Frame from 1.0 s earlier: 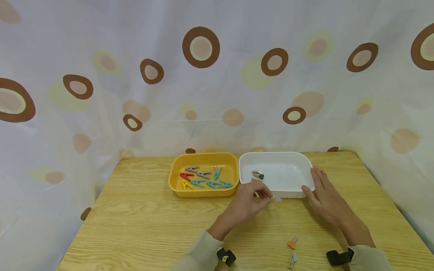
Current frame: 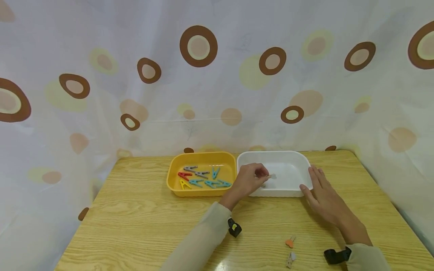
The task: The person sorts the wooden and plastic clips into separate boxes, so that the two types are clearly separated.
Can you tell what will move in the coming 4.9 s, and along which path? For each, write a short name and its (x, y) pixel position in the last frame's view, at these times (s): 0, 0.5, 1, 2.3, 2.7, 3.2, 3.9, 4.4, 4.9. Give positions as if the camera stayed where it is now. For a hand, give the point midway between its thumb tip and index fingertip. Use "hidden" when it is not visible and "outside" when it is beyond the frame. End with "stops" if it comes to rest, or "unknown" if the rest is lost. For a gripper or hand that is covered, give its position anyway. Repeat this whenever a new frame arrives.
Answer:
left hand: (271, 175) (273, 174) (273, 173) (276, 196) (279, 207) (286, 222) (294, 236) (293, 238) (289, 234)

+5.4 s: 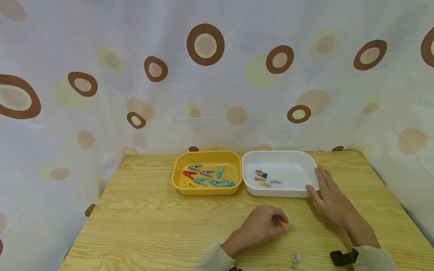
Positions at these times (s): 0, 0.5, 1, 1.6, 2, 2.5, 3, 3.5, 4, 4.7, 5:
wooden clip with orange decoration: (287, 225) (284, 214) (279, 183) (277, 170) (277, 169) hidden hidden hidden (271, 174) stops
left hand: (288, 223) (286, 211) (283, 183) (280, 170) (279, 169) (278, 170) (275, 171) (280, 181) (289, 199) (298, 236) (300, 246)

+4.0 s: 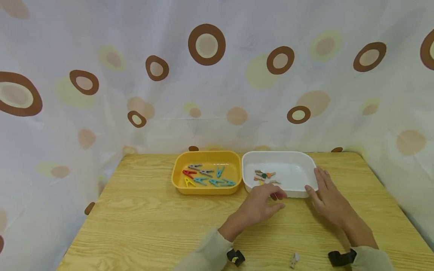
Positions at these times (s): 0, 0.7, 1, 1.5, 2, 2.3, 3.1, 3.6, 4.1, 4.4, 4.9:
wooden clip with white decoration: (295, 260) (295, 260) (295, 260) (294, 258) (293, 259) (293, 260) (289, 258) (280, 230) (274, 202) (270, 187) (270, 170)
left hand: (288, 199) (297, 236) (299, 246) (299, 257) (297, 254) (296, 253) (292, 254) (284, 226) (277, 200) (274, 185) (273, 168)

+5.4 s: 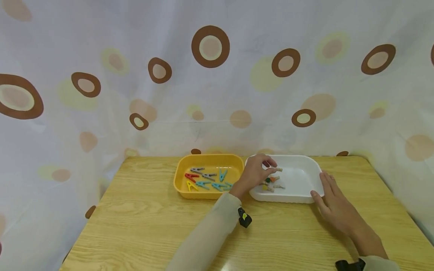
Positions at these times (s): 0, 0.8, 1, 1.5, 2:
left hand: (279, 167) (279, 165) (280, 165) (274, 162) (262, 175)

